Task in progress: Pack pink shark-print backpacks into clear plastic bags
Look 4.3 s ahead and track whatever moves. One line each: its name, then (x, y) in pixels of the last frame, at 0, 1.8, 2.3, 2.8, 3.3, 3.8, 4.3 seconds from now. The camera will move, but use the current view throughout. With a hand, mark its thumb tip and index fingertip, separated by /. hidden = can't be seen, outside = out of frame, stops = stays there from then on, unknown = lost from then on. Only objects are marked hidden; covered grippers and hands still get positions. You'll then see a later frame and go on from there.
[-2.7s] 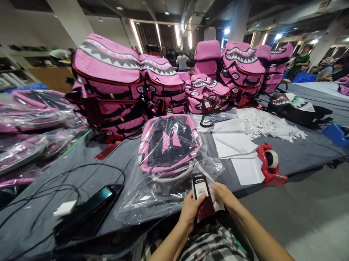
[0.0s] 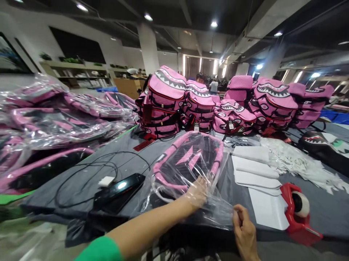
pink shark-print backpack: (189, 161) (200, 158) stops
clear plastic bag: (192, 176) (201, 177) (196, 173) (197, 176) (199, 168) (199, 169) (202, 164)
left hand: (209, 190)/(216, 182) (140, 200)/(143, 202) (150, 191)/(149, 198) (143, 208)/(153, 204) (151, 185)/(154, 186) (192, 195)/(185, 193) (193, 182)/(186, 185)

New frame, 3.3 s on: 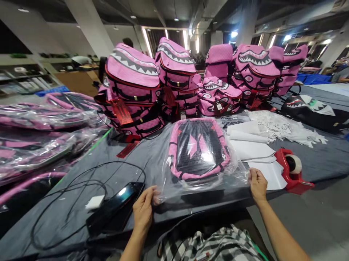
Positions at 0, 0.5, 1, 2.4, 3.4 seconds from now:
left hand: (151, 191)/(155, 189) (198, 187)/(191, 187) (196, 175)/(190, 179) (197, 175)/(189, 178) (196, 175)/(191, 176)
right hand: (253, 169)/(249, 172) (252, 168)/(249, 169) (252, 166)/(250, 168) (310, 183)/(313, 189) (211, 168)/(210, 160)

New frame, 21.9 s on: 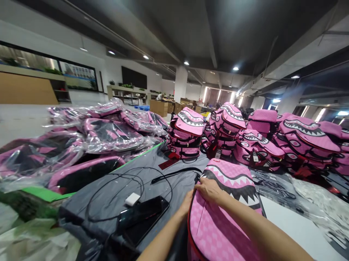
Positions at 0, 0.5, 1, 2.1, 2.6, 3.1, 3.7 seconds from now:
pink shark-print backpack: (226, 207) (228, 214) (241, 212) (227, 203) (237, 200) (234, 199) (232, 199)
left hand: (200, 190)/(200, 194) outside outside outside outside outside outside
right hand: (200, 186)/(198, 188) (205, 195)/(199, 190) outside outside/(259, 260) unknown

